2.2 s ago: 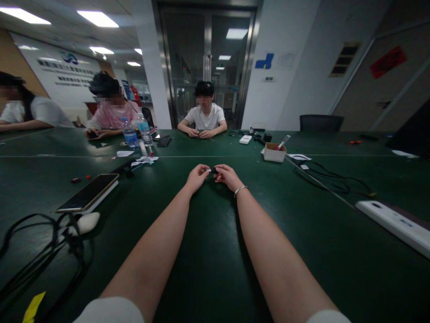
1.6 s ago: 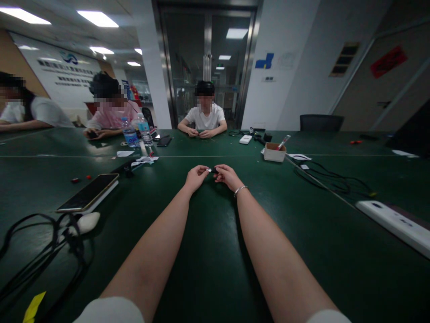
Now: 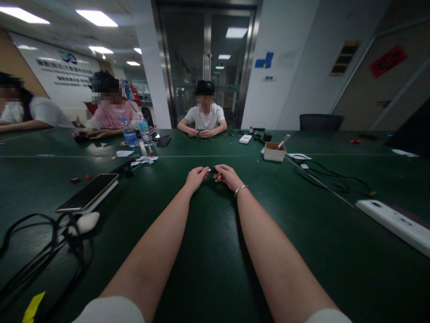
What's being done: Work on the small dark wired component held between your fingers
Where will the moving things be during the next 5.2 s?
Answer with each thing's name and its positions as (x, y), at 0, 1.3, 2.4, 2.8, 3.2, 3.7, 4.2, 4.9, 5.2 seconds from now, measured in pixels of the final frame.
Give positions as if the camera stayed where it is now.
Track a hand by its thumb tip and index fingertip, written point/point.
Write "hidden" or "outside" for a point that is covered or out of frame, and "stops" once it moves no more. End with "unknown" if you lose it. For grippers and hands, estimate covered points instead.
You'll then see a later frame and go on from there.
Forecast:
right hand: (215, 167)/(215, 168) (214, 169)/(213, 168) (214, 167)/(213, 170) (213, 167)/(213, 170) (212, 165)/(213, 163) (225, 176)/(226, 170) (213, 172)/(209, 172) (212, 168)/(211, 166) (215, 172)/(212, 171)

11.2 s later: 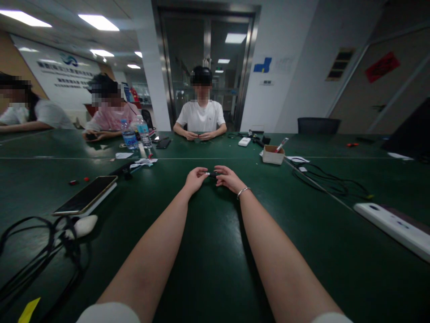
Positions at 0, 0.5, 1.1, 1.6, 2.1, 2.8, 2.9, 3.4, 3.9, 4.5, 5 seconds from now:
left hand: (208, 174)/(207, 170) (207, 174)/(207, 170) (207, 173)/(207, 171) (206, 172)/(207, 171) (206, 172)/(207, 171) (206, 169)/(206, 179) (205, 168)/(205, 180) (206, 169)/(207, 172) stops

